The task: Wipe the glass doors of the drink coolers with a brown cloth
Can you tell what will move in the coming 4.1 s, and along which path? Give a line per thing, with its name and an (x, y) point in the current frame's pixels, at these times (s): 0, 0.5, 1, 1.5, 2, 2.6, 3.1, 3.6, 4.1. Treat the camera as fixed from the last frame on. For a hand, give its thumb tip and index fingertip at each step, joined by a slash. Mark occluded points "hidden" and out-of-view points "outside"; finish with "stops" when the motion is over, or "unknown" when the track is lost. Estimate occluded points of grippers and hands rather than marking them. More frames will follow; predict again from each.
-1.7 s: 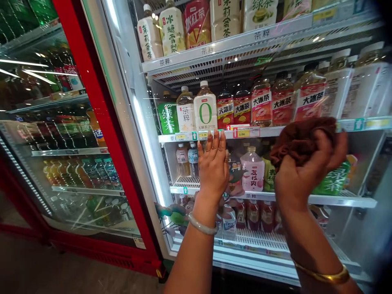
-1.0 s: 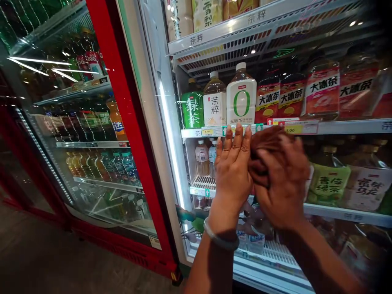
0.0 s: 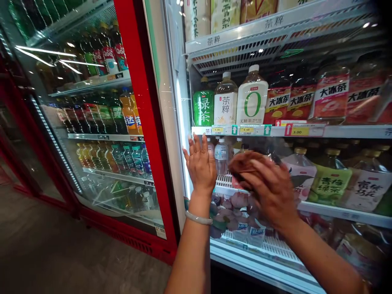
brown cloth: (248, 169) (298, 183) outside outside outside outside outside outside outside
left hand: (211, 152)/(205, 134) (247, 181)/(243, 161) (296, 184)/(292, 162) (341, 192)/(344, 167) (359, 205)/(368, 180) (372, 206)/(382, 182) outside outside outside
right hand: (248, 181)/(243, 170) (295, 194)/(294, 182) (390, 199)/outside outside outside outside outside outside outside

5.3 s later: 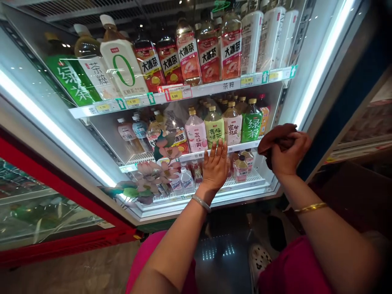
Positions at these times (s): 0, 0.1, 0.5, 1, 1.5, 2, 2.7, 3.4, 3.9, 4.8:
brown cloth: (277, 140) (269, 142) (252, 138) (215, 144) (194, 157) (182, 157) (177, 182) (202, 163) (212, 154) (217, 154)
left hand: (224, 160)/(226, 144) (223, 161)/(225, 145) (205, 163)/(203, 147) (187, 165)/(180, 150) (172, 177)/(165, 163) (159, 182)/(153, 166) (155, 182)/(157, 164) (214, 191)/(197, 165) (217, 165)/(210, 148) (217, 164)/(221, 151)
right hand: (271, 146)/(280, 138) (263, 149)/(271, 140) (247, 147)/(250, 135) (217, 151)/(213, 141) (196, 164)/(188, 157) (184, 168)/(174, 161) (180, 187)/(171, 190) (204, 171)/(196, 165) (214, 164)/(213, 149) (225, 141)/(228, 125)

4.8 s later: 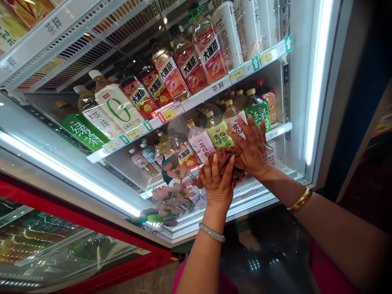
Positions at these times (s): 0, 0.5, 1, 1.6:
brown cloth: (227, 163) (220, 157) (221, 155) (223, 159)
left hand: (231, 173)/(230, 158) (220, 166)/(209, 155) (212, 168)/(211, 155) (223, 170)/(227, 156)
right hand: (231, 146)/(228, 130) (231, 141)/(222, 125) (228, 143)/(223, 125) (225, 149)/(217, 141)

